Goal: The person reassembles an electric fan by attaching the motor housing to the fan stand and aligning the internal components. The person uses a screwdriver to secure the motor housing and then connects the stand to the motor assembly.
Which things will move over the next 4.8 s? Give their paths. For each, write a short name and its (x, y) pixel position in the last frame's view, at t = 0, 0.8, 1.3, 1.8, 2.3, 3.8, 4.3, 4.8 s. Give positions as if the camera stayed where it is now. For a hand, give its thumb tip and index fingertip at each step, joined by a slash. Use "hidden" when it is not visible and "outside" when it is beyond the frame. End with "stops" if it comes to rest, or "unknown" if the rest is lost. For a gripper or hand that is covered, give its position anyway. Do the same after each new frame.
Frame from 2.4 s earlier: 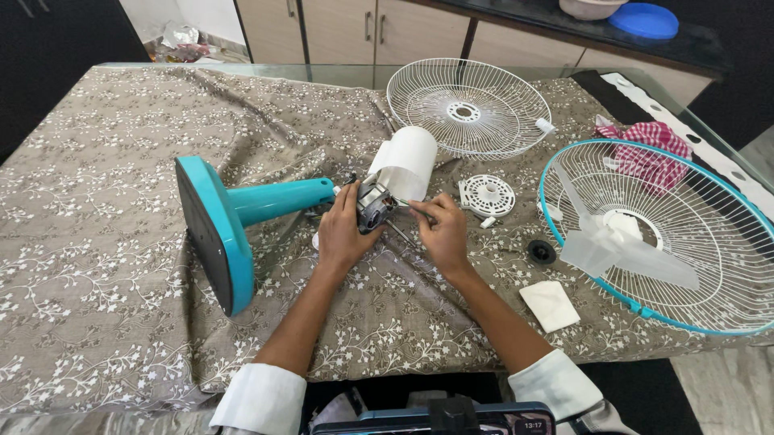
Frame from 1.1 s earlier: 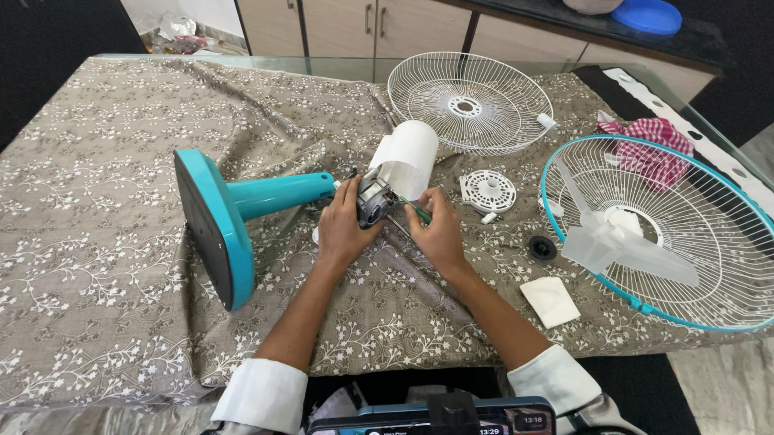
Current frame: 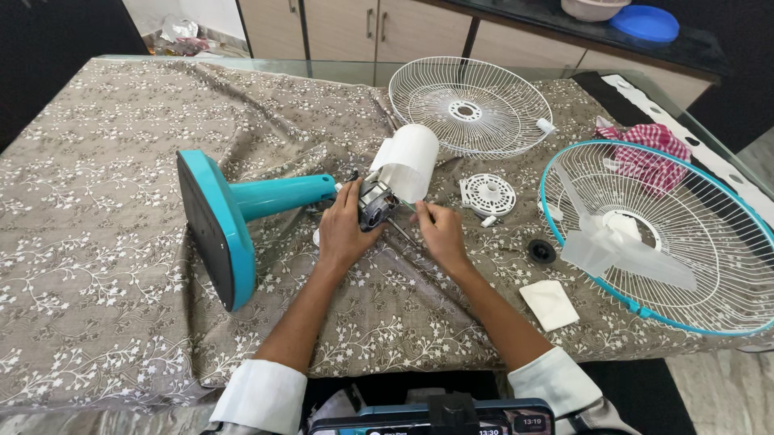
right hand: (417, 203)/(410, 220) (418, 202)/(413, 220) (411, 210)/(416, 199) (411, 204)/(413, 208) (410, 208)/(412, 201) (412, 212)/(418, 208) stops

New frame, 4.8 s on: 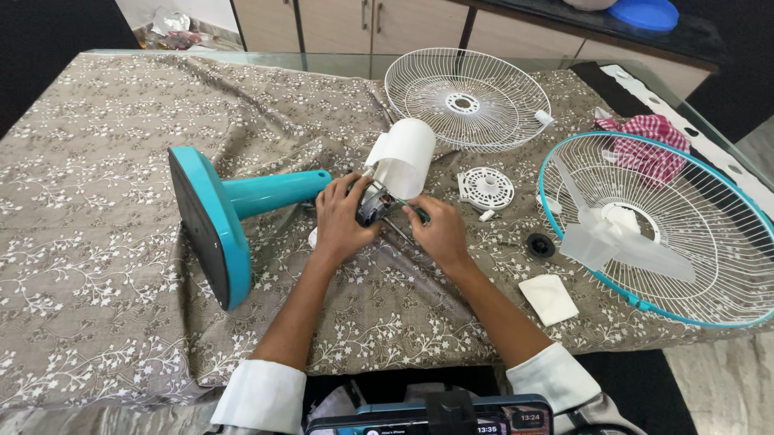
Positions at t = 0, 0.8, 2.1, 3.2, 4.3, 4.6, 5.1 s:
right hand: (406, 211)/(410, 206) (409, 213)/(400, 213) (405, 207)/(405, 204) (415, 207)/(404, 221) stops

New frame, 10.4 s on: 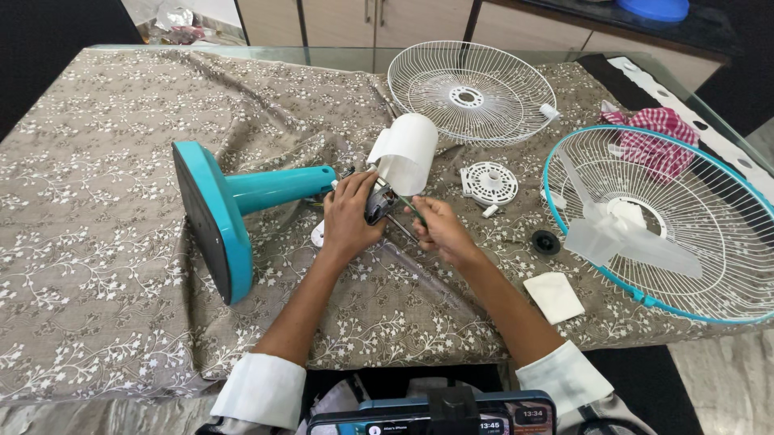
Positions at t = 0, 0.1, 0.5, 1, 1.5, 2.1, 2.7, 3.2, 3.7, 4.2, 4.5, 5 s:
left hand: (383, 222)/(372, 173) (383, 220)/(373, 173) (384, 220)/(372, 173) (382, 220)/(372, 174) (382, 221)/(373, 173) (382, 223)/(372, 173) (381, 222)/(371, 173) (381, 222)/(372, 173) (381, 222)/(371, 173) (381, 222)/(372, 172) (384, 223)/(364, 170) (382, 224)/(352, 173)

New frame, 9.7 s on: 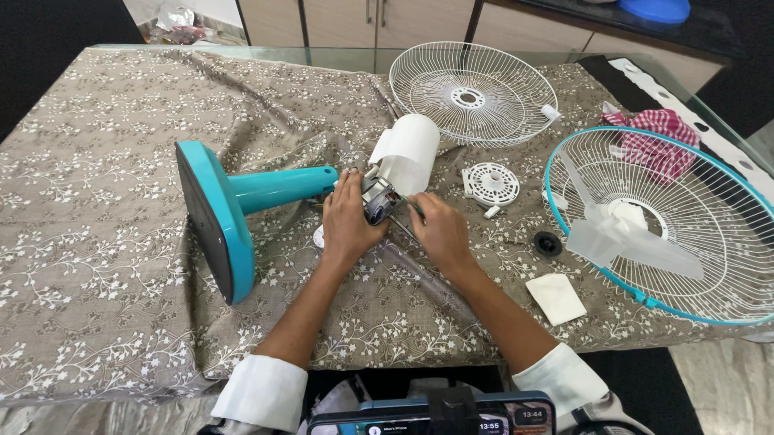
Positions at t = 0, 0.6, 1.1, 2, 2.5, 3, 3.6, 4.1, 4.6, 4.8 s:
right hand: (412, 209)/(412, 203) (413, 207)/(411, 199) (412, 206)/(413, 199) (408, 203)/(400, 219) (413, 207)/(421, 195) (411, 204)/(413, 208) (412, 208)/(420, 208) (412, 208)/(411, 209) (419, 202)/(418, 207) (414, 209)/(420, 204)

